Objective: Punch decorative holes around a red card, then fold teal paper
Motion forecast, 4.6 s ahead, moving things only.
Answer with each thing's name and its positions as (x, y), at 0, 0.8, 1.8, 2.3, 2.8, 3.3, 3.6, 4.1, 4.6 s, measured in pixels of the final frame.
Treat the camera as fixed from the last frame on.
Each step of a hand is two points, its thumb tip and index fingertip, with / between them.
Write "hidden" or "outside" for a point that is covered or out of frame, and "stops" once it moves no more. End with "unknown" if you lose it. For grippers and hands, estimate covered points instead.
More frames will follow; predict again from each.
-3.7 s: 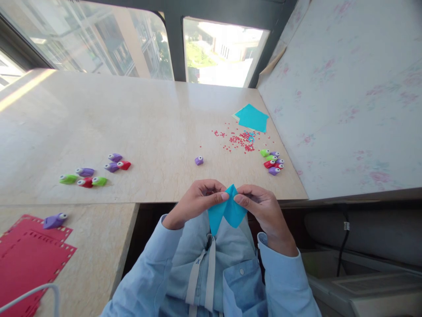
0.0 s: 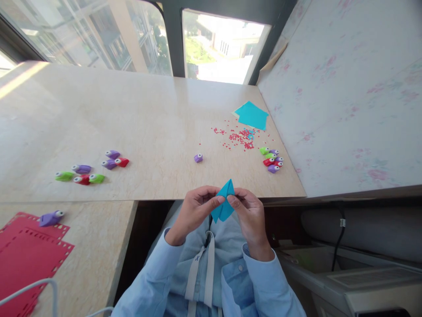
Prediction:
creased teal paper sheet: (224, 203) (220, 209) (218, 203) (212, 215) (216, 218) (218, 210) (215, 198) (221, 221) (223, 221)
left hand: (225, 199)/(225, 196) (224, 196)/(221, 197) (205, 219)/(201, 221) (207, 221)/(210, 215) (212, 215)/(212, 216) (213, 204)/(211, 199) (213, 201)/(211, 193) (208, 204)/(209, 199) (211, 209)/(211, 203)
right hand: (229, 197)/(229, 193) (226, 199)/(226, 194) (209, 235)/(198, 237) (216, 225)/(216, 221) (221, 215)/(218, 213) (221, 210)/(219, 208) (219, 205)/(214, 201) (219, 197)/(216, 196) (213, 199)/(211, 202)

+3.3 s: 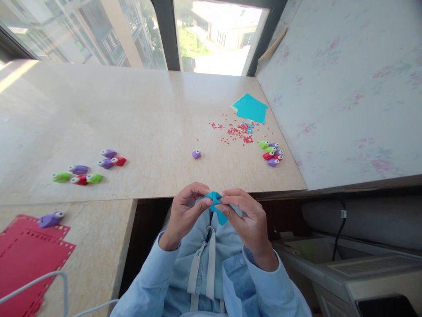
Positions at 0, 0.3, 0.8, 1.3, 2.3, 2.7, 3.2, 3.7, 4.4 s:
creased teal paper sheet: (216, 206) (212, 194) (219, 217) (221, 217) (216, 215) (210, 210) (216, 217) stops
left hand: (211, 200)/(209, 195) (211, 198)/(208, 189) (206, 200)/(206, 196) (209, 205)/(209, 199) (214, 203)/(211, 200) (218, 202)/(213, 200) (224, 208)/(214, 205) (218, 201)/(216, 197) (228, 198)/(220, 195)
right hand: (219, 206)/(217, 204) (217, 201)/(211, 198) (216, 193)/(213, 192) (211, 195)/(208, 198) (211, 201)/(211, 197) (220, 196)/(216, 198) (221, 199)/(220, 199) (223, 199)/(223, 190) (226, 197)/(231, 194)

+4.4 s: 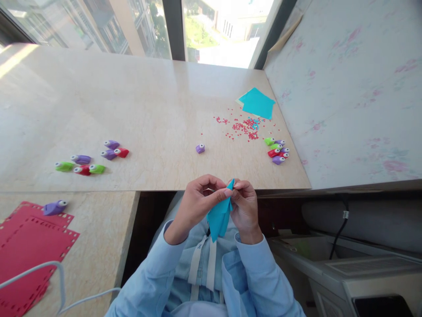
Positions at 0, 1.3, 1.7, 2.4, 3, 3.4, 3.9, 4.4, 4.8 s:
creased teal paper sheet: (220, 214) (231, 191) (232, 192) (232, 190) (226, 198) (225, 198) (216, 187) (212, 175) (207, 176)
left hand: (233, 193)/(225, 191) (233, 197)/(239, 185) (235, 198)/(235, 184) (233, 197)/(232, 198) (231, 198)/(226, 203) (230, 197)/(224, 205) (214, 186)/(210, 194) (210, 186)/(210, 184) (211, 193)/(210, 189)
right hand: (232, 192)/(236, 190) (238, 190)/(241, 180) (241, 189)/(244, 182) (237, 185)/(244, 178) (233, 174)/(236, 172) (235, 165)/(238, 164) (233, 175)/(230, 173) (231, 186)/(227, 183) (224, 195)/(221, 189)

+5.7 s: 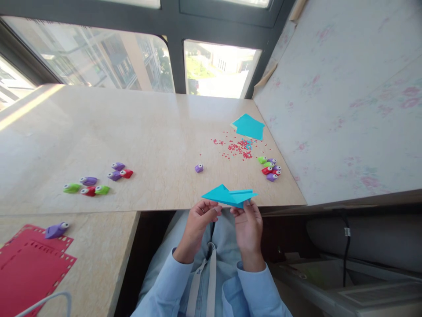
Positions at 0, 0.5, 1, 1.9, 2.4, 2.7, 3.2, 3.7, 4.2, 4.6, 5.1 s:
creased teal paper sheet: (228, 196) (335, 208) (176, 183) (168, 169) (169, 170) (189, 175) (196, 180) (197, 185) (199, 195) (207, 189) (224, 171)
left hand: (221, 207)/(218, 207) (206, 201)/(205, 201) (152, 193)/(148, 193) (160, 187)/(163, 185) (167, 194)/(169, 195) (185, 197)/(186, 199) (188, 197)/(188, 189) (191, 194)/(187, 204) (193, 209)/(193, 203) (196, 199)/(190, 207) (201, 173)/(199, 164)
right hand: (246, 200)/(243, 202) (336, 212)/(325, 223) (254, 193)/(255, 191) (211, 191)/(212, 189) (194, 191)/(197, 178) (185, 194)/(186, 190) (197, 194)/(197, 200) (206, 192)/(210, 196) (211, 197)/(214, 202) (220, 191)/(220, 199) (234, 173)/(234, 176)

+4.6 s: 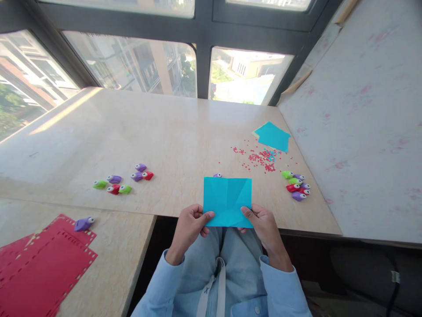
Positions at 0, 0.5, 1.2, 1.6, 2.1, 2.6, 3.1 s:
creased teal paper sheet: (228, 203) (245, 184) (237, 179) stops
purple craft punch: (218, 175) (217, 177) (211, 169) (211, 167) stops
left hand: (216, 212)/(207, 219) (220, 182)/(218, 172) (212, 171)/(216, 166) (211, 169)/(215, 165) (211, 169)/(214, 164) (215, 168)/(215, 164) (209, 161)/(207, 163)
right hand: (241, 207)/(239, 215) (258, 187)/(255, 190) (249, 182)/(252, 189) (249, 181)/(251, 190) (248, 181)/(252, 189) (247, 182)/(246, 188) (245, 180)/(245, 186)

